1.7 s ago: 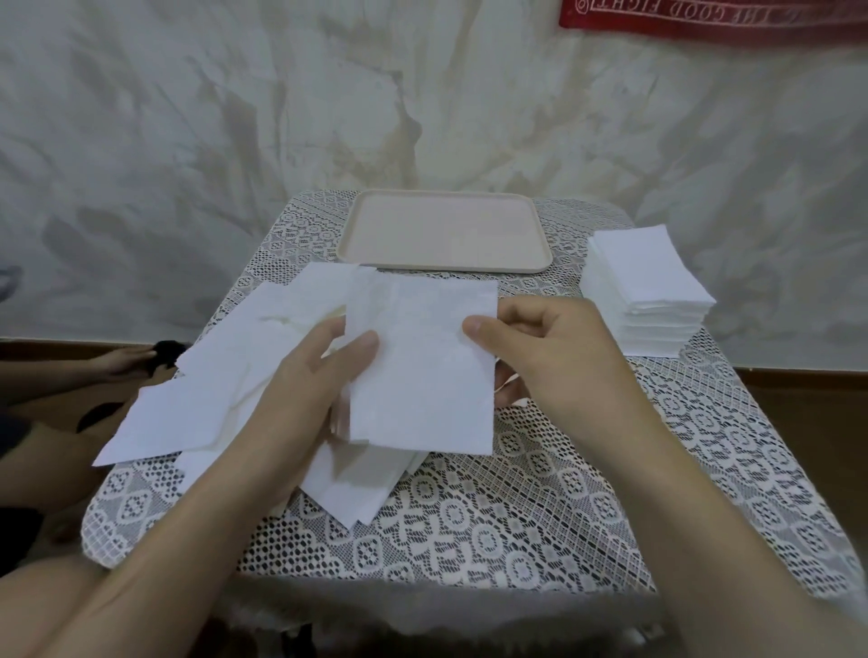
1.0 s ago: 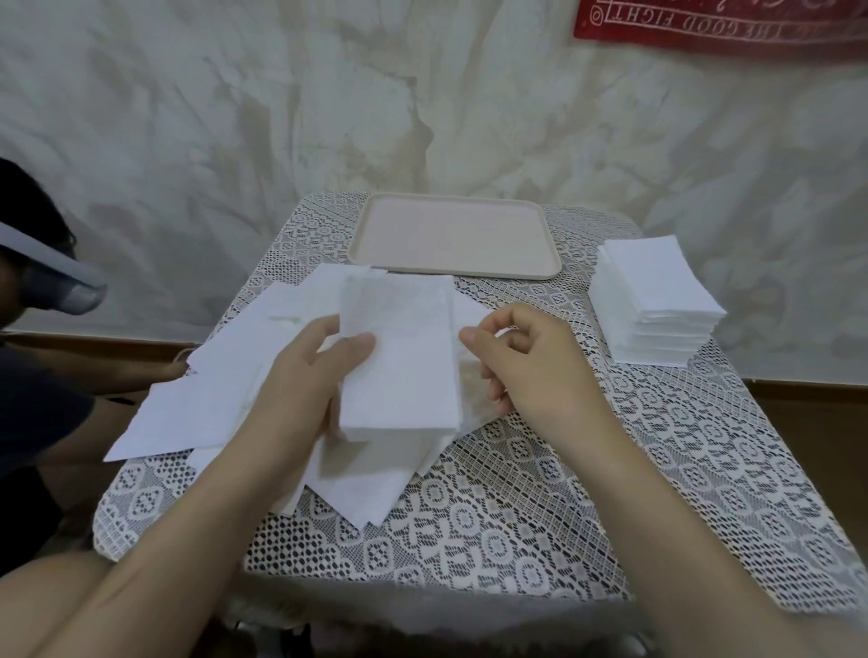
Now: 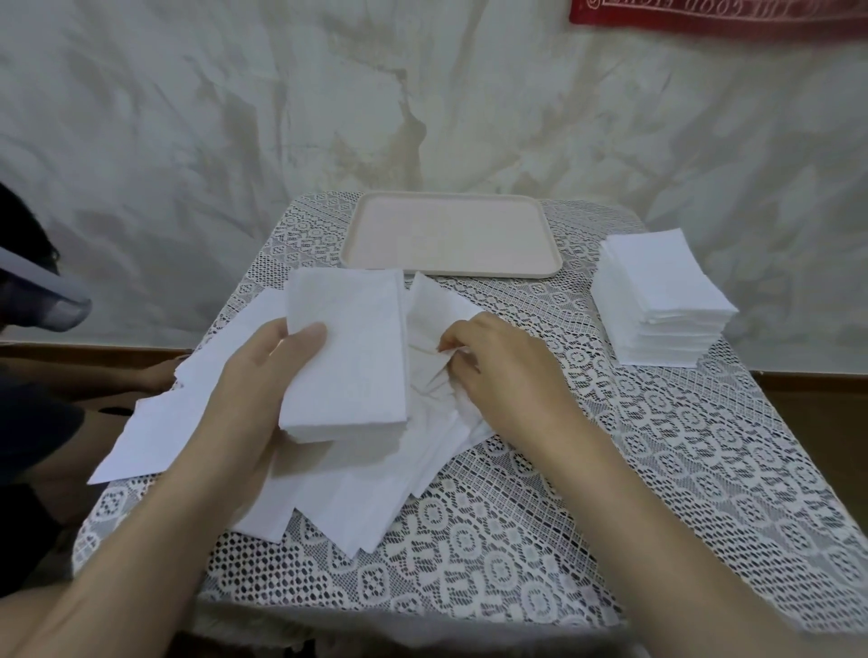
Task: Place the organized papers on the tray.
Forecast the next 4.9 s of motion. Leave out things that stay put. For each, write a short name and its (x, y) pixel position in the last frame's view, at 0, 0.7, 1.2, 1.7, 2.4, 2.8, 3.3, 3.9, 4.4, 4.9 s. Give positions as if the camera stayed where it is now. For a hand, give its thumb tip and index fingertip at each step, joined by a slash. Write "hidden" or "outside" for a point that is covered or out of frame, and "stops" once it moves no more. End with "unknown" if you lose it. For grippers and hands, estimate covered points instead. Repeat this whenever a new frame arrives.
stack of white paper napkins: (346, 353) (361, 353) (361, 355) (359, 351) (370, 357) (371, 358) (379, 358) (384, 362) (382, 360) (381, 355)
small bunch of white napkins: (445, 346) (489, 369) (507, 371) (531, 397) (511, 386) (526, 402) (543, 416) (563, 442) (574, 429) (561, 398)
left hand: (317, 324)/(335, 329) (333, 324)/(347, 324) (336, 332)/(353, 327) (332, 325)/(351, 325) (352, 330)/(364, 330) (346, 332)/(366, 331) (354, 327)/(369, 332) (358, 330)/(374, 335) (358, 331)/(375, 337) (361, 326)/(371, 330)
right hand: (456, 348)/(440, 345) (523, 372)/(512, 384) (510, 360)/(521, 343) (538, 369)/(555, 388) (491, 344)/(494, 343) (491, 360)/(504, 361) (543, 370)/(555, 380) (590, 413)/(613, 431) (572, 407)/(576, 411) (577, 360)/(580, 379)

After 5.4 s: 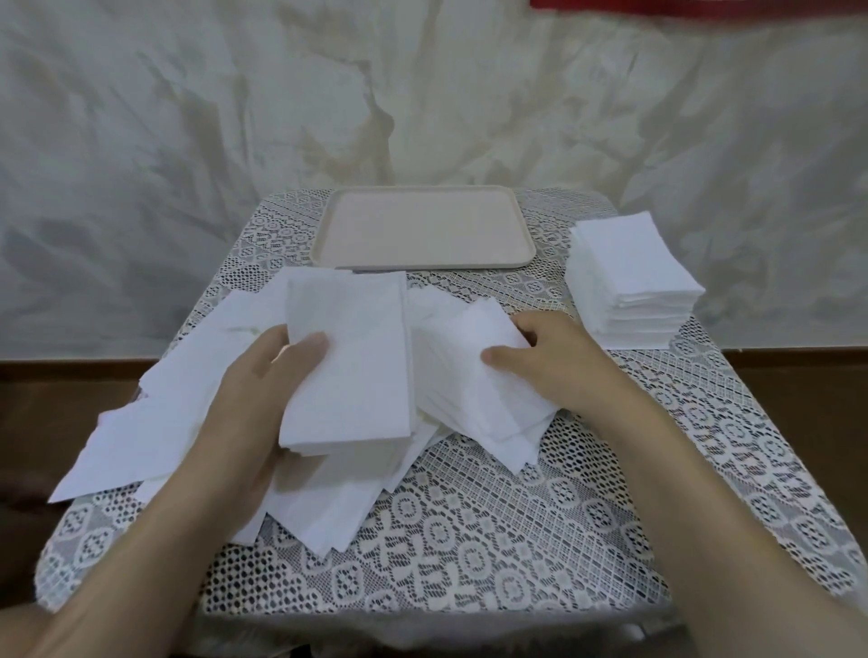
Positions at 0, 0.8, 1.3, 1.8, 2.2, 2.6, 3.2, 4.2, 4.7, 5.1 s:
stack of white paper napkins: (347, 360) (348, 360) (349, 360) (351, 360) (352, 362) (350, 362) (367, 364) (341, 363) (349, 365) (350, 367)
small bunch of white napkins: (496, 376) (499, 370) (506, 399) (501, 397) (491, 415) (499, 438) (499, 359) (394, 395) (420, 394) (409, 397)
left hand: (319, 334)/(337, 341) (321, 334)/(340, 338) (322, 332)/(343, 331) (321, 331)/(337, 339) (322, 332)/(335, 340) (319, 333)/(337, 335) (340, 335)/(343, 324) (313, 318)/(344, 324) (299, 308)/(346, 323) (305, 309)/(346, 322)
right hand: (482, 348)/(493, 351) (522, 347)/(524, 348) (508, 364)/(512, 373) (511, 352)/(517, 339) (506, 382)/(507, 377) (510, 399)/(509, 396) (518, 320)/(502, 299) (415, 344)/(407, 344) (441, 341)/(431, 337) (425, 342)/(418, 345)

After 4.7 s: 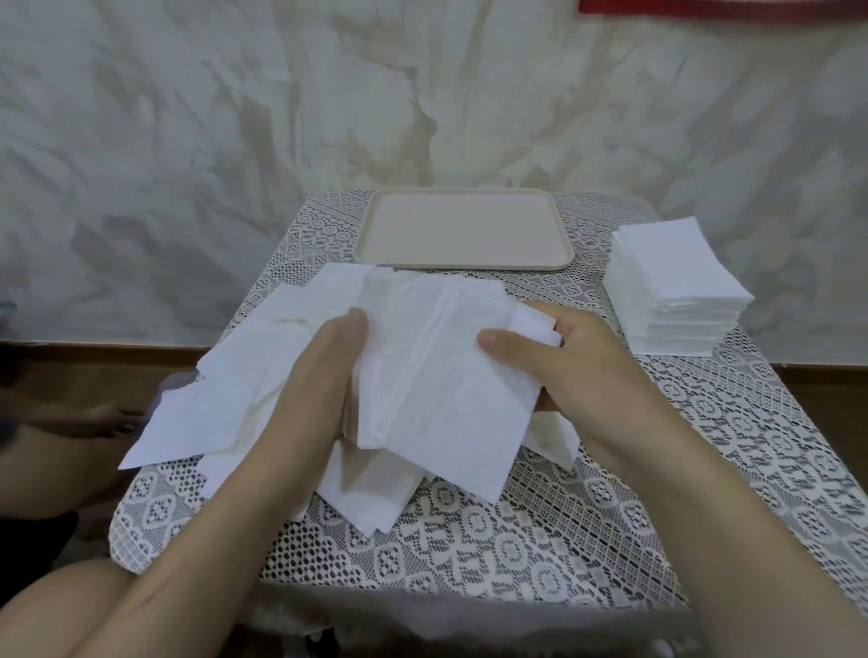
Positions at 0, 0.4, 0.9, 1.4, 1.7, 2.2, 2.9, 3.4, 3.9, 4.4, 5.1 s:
stack of white paper napkins: (396, 355) (398, 357) (400, 356) (413, 361) (411, 362) (422, 360) (493, 413) (559, 432) (573, 461) (565, 455) (561, 448)
small bunch of white napkins: (464, 387) (453, 389) (471, 380) (444, 381) (453, 384) hidden hidden hidden hidden hidden hidden
left hand: (355, 300)/(393, 316) (363, 299)/(392, 316) (387, 329)/(389, 322) (398, 336)/(397, 321) (382, 337)/(394, 321) (400, 335)/(387, 315) (483, 369)/(468, 344) (527, 457)/(494, 375) (569, 517)/(519, 394) (550, 524)/(528, 388) (547, 502)/(502, 378)
right hand: (487, 337)/(476, 332) (471, 336)/(463, 339) (492, 329)/(492, 330) (445, 323)/(458, 326) (485, 338)/(504, 345) (460, 317)/(479, 329) (497, 375)/(486, 373) (617, 454)/(605, 386) (578, 531)/(605, 401) (594, 532)/(586, 407) (568, 515)/(582, 408)

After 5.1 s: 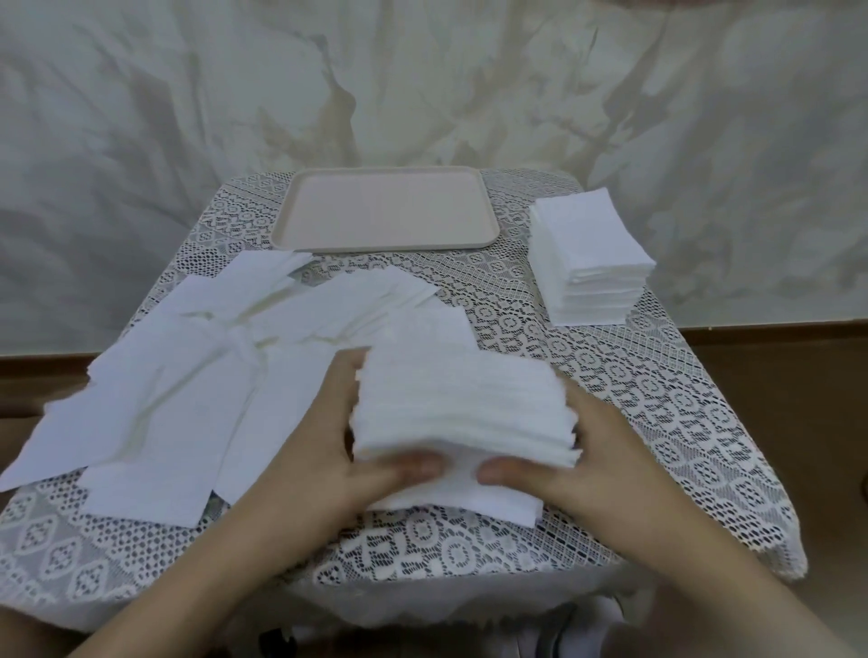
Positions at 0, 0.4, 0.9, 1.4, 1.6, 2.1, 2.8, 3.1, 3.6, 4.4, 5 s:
stack of white paper napkins: (462, 425) (390, 406) (371, 379) (335, 366) (292, 348) (297, 356) (285, 351) (281, 347) (280, 346) (282, 350) (297, 349)
small bunch of white napkins: hidden hidden hidden hidden (442, 366) (449, 371) (446, 372) (445, 375) (429, 336) (398, 352) (456, 382)
left hand: (445, 480)/(404, 359) (347, 368)/(358, 331) (353, 359)/(361, 326) (307, 351)/(327, 335) (274, 336)/(302, 335) (283, 342)/(302, 336) (261, 336)/(290, 332) (255, 331)/(286, 328) (256, 331)/(286, 330) (257, 330)/(285, 332) (277, 330)/(304, 334)
right hand: (468, 490)/(485, 383) (420, 403)/(418, 347) (388, 338)/(374, 343) (379, 340)/(373, 354) (431, 346)/(431, 334) (448, 344)/(474, 340) (452, 341)/(464, 354) (442, 366)/(477, 365) (424, 321)/(429, 315) (379, 354)/(399, 362) (442, 363)/(444, 377)

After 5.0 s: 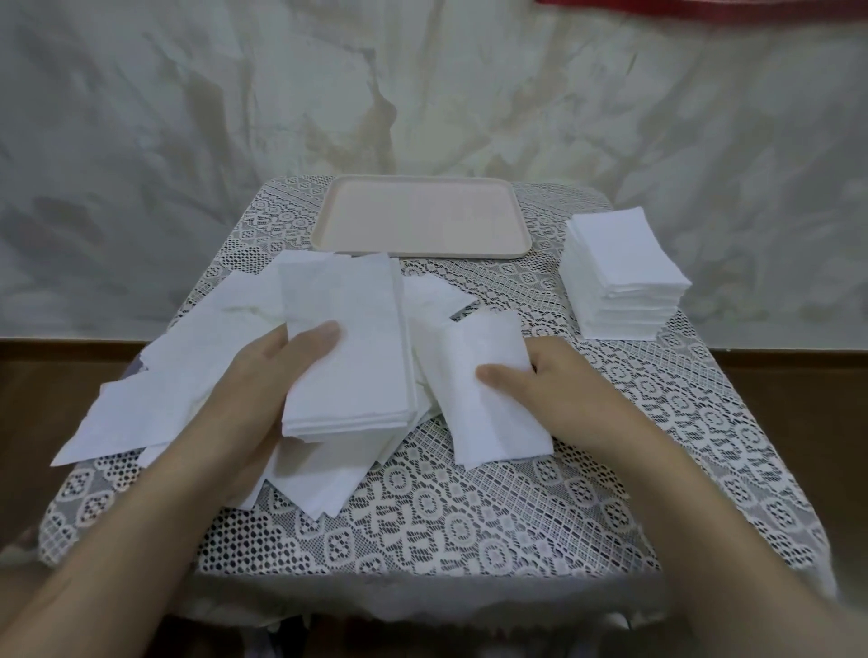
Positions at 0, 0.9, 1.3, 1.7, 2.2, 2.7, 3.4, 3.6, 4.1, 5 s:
small bunch of white napkins: (494, 388) (493, 365) (484, 367) (509, 394) (475, 374) (511, 426) (531, 393) (518, 389) (487, 397) (515, 382)
left hand: (332, 328)/(351, 334) (341, 336)/(358, 336) (339, 336)/(358, 335) (339, 335)/(356, 337) (335, 335)/(356, 338) (339, 331)/(360, 337) (339, 335)/(360, 338) (333, 334)/(355, 336) (343, 335)/(355, 340) (351, 336)/(349, 330)
right hand: (482, 369)/(482, 382) (474, 351)/(484, 347) (468, 357)/(478, 363) (488, 381)/(502, 384) (454, 350)/(472, 358) (483, 402)/(493, 408) (506, 367)/(516, 364) (500, 362)/(507, 364) (452, 373)/(478, 376) (515, 330)/(527, 361)

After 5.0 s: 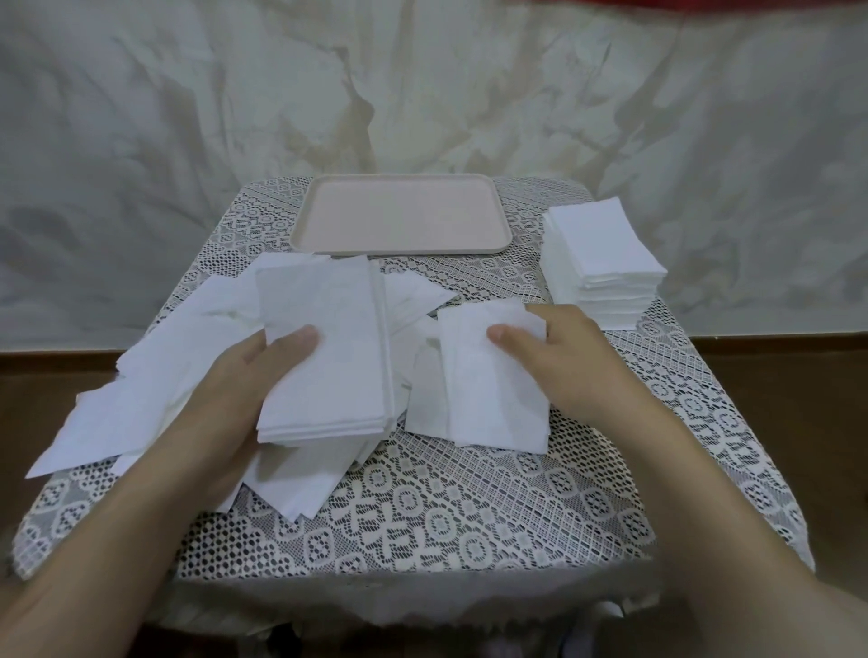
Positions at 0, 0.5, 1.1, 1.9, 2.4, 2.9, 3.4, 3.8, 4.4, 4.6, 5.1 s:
stack of white paper napkins: (325, 350) (326, 352) (326, 353) (326, 348) (337, 347) (328, 351) (329, 355) (335, 353) (334, 354) (341, 353) (416, 383)
small bunch of white napkins: (492, 376) (480, 392) (479, 357) (499, 398) (491, 320) (396, 355) (398, 365) (389, 345) (392, 339) (393, 341) hidden
left hand: (317, 335)/(325, 330) (322, 333)/(334, 337) (307, 337)/(332, 336) (310, 334)/(334, 335) (313, 315)/(326, 324) (288, 301)/(312, 305) (307, 321)/(317, 316) (304, 317)/(318, 304) (309, 327)/(321, 311) (301, 324)/(327, 305) (361, 369)/(386, 345)
right hand: (490, 323)/(503, 354) (439, 379)/(458, 361) (474, 346)/(487, 346) (505, 379)/(500, 372) (508, 316)/(502, 289) (405, 348)/(413, 339) (417, 350)/(417, 358) (407, 337)/(402, 327) (423, 318)/(412, 312) (433, 306)/(422, 316) (456, 335)/(455, 337)

